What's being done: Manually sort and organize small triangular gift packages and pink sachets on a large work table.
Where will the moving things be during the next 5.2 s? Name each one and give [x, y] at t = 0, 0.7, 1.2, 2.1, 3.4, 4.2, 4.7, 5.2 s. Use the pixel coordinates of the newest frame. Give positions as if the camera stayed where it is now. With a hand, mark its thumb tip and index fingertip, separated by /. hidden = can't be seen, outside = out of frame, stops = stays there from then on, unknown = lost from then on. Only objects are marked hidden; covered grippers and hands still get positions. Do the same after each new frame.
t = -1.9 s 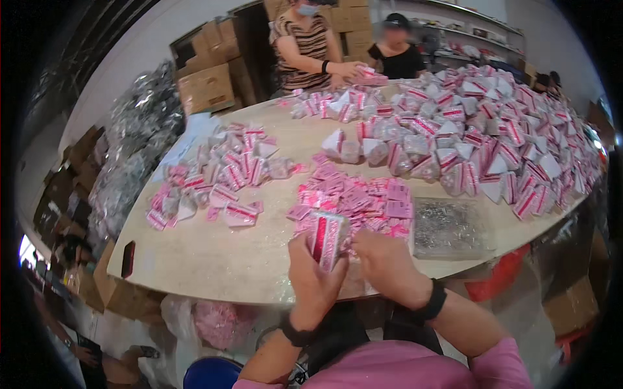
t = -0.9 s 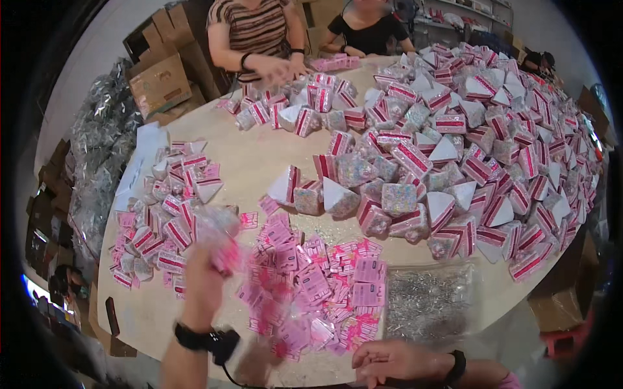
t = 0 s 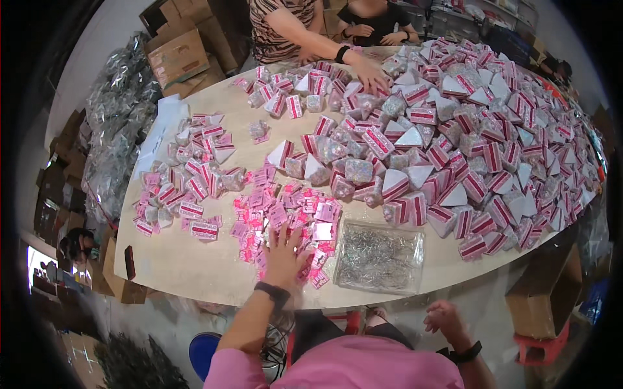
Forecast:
pink and white cake-slice ornament: [258, 130] [255, 135] [238, 146] [250, 113] hidden hidden hidden hidden
left hand: [308, 253]/[298, 231] [256, 138]/[248, 124] [232, 148]/[233, 138] [348, 197]/[365, 174] [401, 195]/[414, 176] [376, 176]/[386, 154] [391, 187]/[402, 174] [392, 183]/[403, 174]
right hand: [431, 315]/[429, 315] [368, 343]/[372, 342] [380, 274]/[383, 270] [408, 179]/[431, 180] [474, 101]/[488, 104] [392, 96]/[404, 94] [502, 117]/[512, 122] [468, 118]/[477, 118]

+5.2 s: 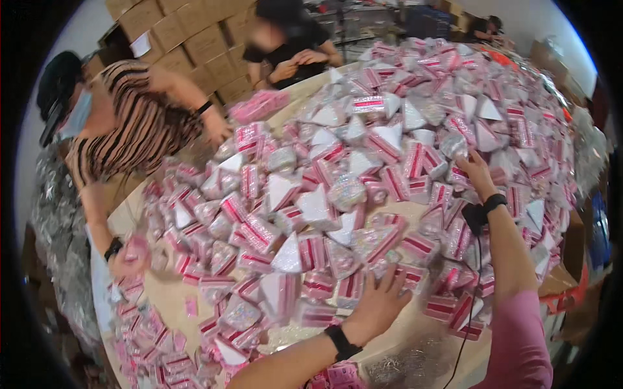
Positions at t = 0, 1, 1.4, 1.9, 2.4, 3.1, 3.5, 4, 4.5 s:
left hand: [398, 310]/[407, 290] [255, 244]/[231, 220] [230, 365]/[207, 331] [270, 323]/[246, 287] [230, 287]/[214, 266] [358, 364]/[376, 349] [330, 352]/[337, 330] outside [484, 331]/[486, 320]
right hand: [460, 160]/[465, 152] [298, 189]/[301, 170] [342, 326]/[310, 293] [347, 312]/[319, 287] [352, 315]/[327, 290] [411, 307]/[425, 270] [416, 324]/[431, 281] [525, 329]/[532, 308] [502, 290]/[491, 280]

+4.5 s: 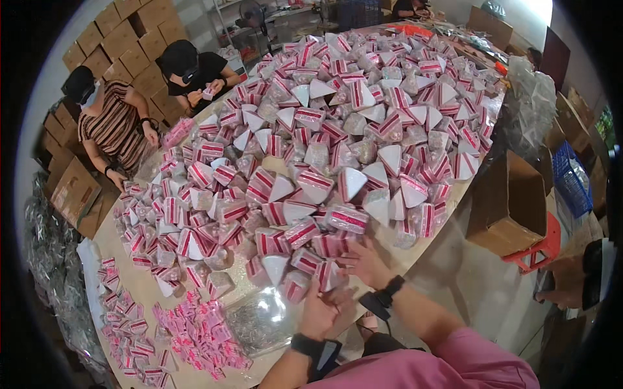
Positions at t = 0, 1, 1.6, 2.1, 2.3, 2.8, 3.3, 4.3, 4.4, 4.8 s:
left hand: [318, 279]/[334, 272] [339, 268]/[369, 276] [333, 240]/[355, 238] [353, 242]/[367, 243] [376, 230]/[399, 239] [363, 220]/[386, 221] [370, 225]/[393, 227] [406, 233]/[430, 231] [410, 234]/[433, 232] [456, 168]/[468, 175]
right hand: [352, 243]/[355, 236] [438, 202]/[449, 188] [365, 200]/[377, 178] [443, 194]/[451, 176] [431, 187]/[442, 167] [429, 181]/[432, 162] [454, 166]/[460, 157] [468, 170]/[477, 159] [477, 165]/[485, 156] [488, 139]/[487, 133]

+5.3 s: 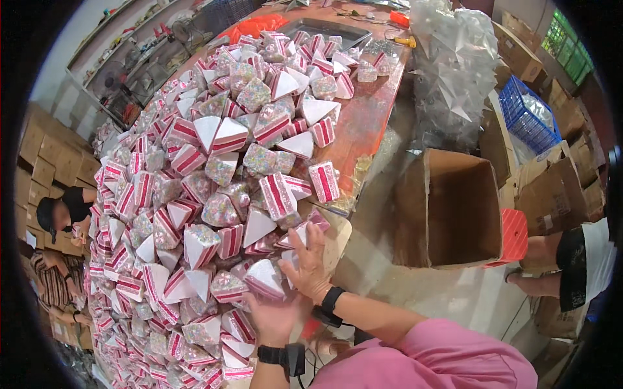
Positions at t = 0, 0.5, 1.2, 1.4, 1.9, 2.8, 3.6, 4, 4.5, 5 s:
pink tag card: [317, 220] [317, 220] [306, 242] [313, 234] [322, 219] [301, 280] [302, 336] [303, 350] outside outside
left hand: [244, 288]/[270, 271] [251, 296]/[274, 284] [265, 299]/[276, 292] [265, 300]/[275, 291] [273, 299]/[280, 291] [263, 364]/[266, 350] [265, 366]/[273, 359] outside/[281, 382] outside outside
right hand: [283, 261]/[293, 231] [279, 279]/[281, 245] [315, 243]/[313, 235] [320, 232]/[323, 231] [328, 212]/[322, 213] [295, 281]/[299, 282] [290, 344]/[298, 342] [295, 357]/[301, 356] outside outside

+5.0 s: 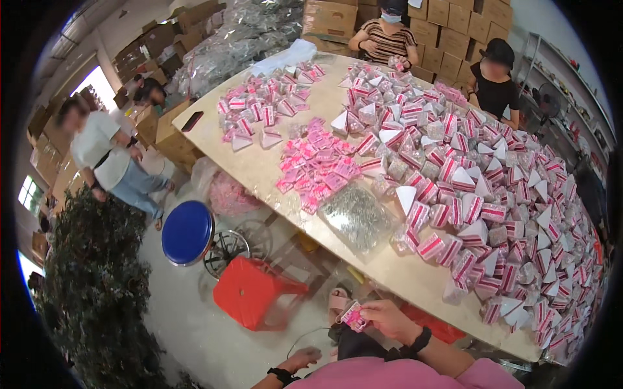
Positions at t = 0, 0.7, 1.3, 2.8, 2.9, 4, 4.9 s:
pink tag card: [354, 316] [373, 275] [405, 256] [395, 232] [394, 220] [352, 185] [352, 185]
pink and white cake-slice ornament: hidden [402, 256] [402, 256] [406, 219] [405, 208] hidden hidden
left hand: [320, 354]/[320, 355] [301, 265]/[304, 261] [276, 227]/[285, 231] [312, 241]/[325, 239] [312, 242]/[326, 240] [295, 236]/[295, 244] [323, 227]/[318, 226]
right hand: [361, 312]/[354, 313] [380, 261]/[377, 266] [403, 248]/[407, 240] [413, 214]/[410, 216] [412, 201]/[409, 204] [312, 288]/[308, 289] [268, 256]/[268, 257]

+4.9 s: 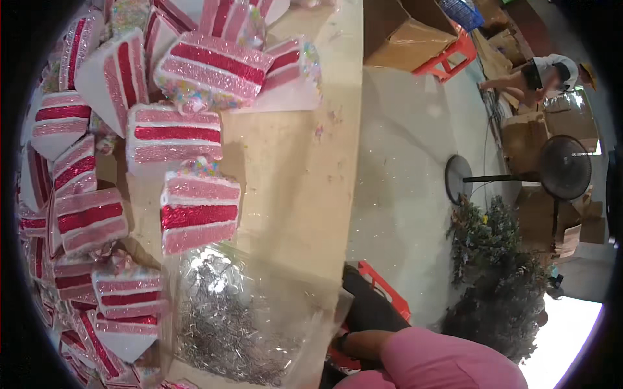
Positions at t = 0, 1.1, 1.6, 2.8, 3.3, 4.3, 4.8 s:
clear plastic tray of silver ties: [251, 316] [251, 316] [251, 316] [251, 316] [251, 316] [249, 358] [266, 374]
left hand: [260, 355]/[260, 354] [286, 385]/[288, 384] [319, 374]/[307, 368] outside outside outside outside
right hand: [322, 352]/[321, 348] [319, 306]/[318, 299] [323, 333]/[317, 325] unknown

